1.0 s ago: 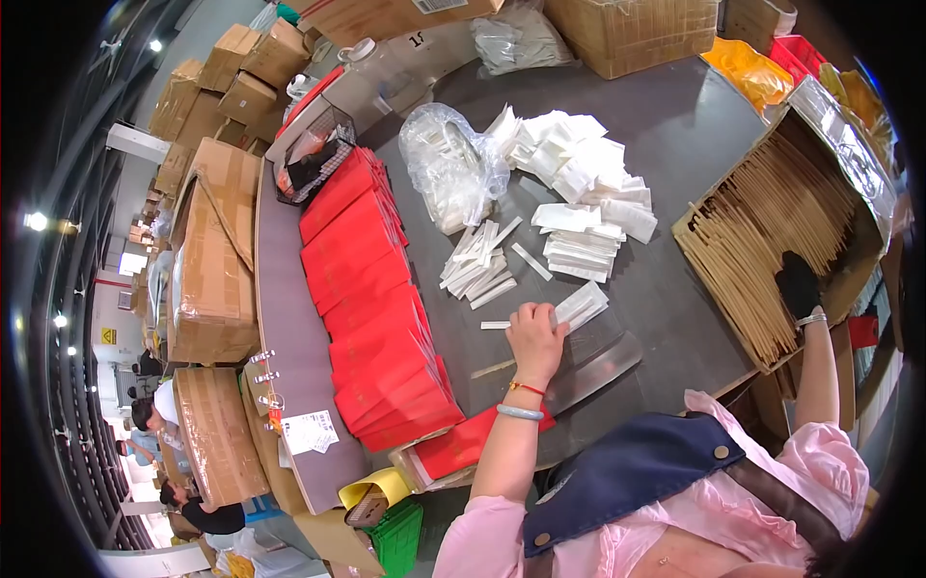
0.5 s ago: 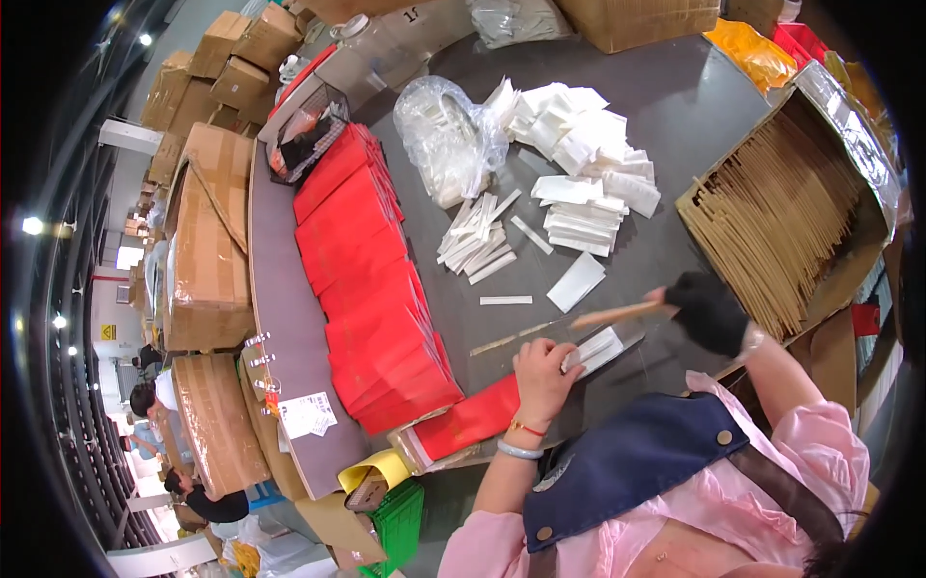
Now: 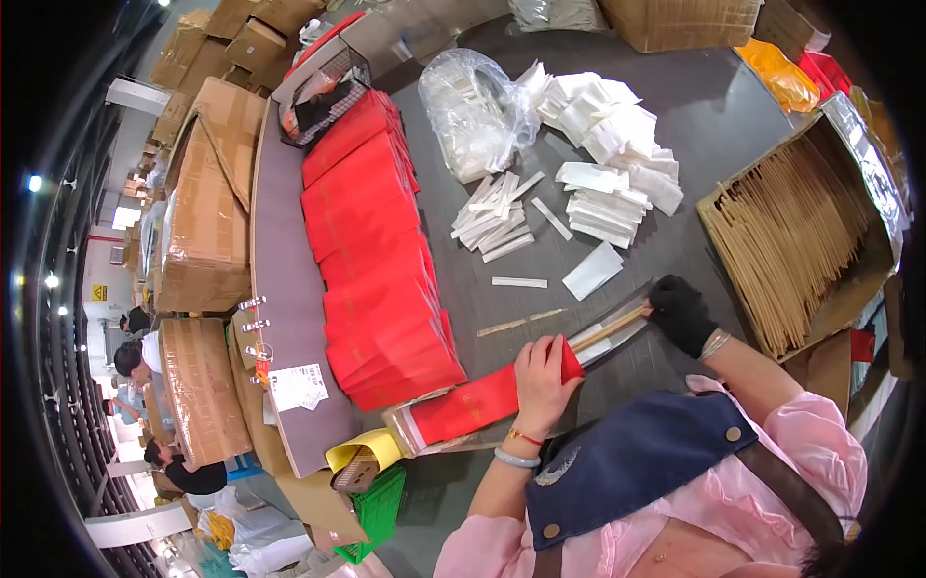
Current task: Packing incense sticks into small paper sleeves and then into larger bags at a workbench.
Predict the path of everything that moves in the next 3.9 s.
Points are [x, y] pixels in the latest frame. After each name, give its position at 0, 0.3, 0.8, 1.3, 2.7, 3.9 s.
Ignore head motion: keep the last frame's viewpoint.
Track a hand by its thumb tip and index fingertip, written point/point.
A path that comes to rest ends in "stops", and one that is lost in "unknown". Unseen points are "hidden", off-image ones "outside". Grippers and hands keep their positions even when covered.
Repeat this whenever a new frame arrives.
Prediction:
long metal scoop: [615, 335] [608, 348] [637, 322] [607, 347] stops
red paper bag: hidden hidden hidden hidden [465, 405] [487, 396]
white paper packet: [592, 270] [592, 270] [592, 270] [592, 270] [596, 267] [590, 342]
left hand: [578, 375]/[564, 335] [576, 373]/[584, 344] [548, 362]/[498, 334] [562, 369]/[503, 340] [578, 285]/[568, 277] [582, 373]/[567, 331]
right hand: [640, 324]/[638, 313] [609, 363]/[601, 323] [639, 350]/[641, 304] [580, 387]/[577, 349] [793, 276]/[795, 265] [620, 334]/[614, 323]

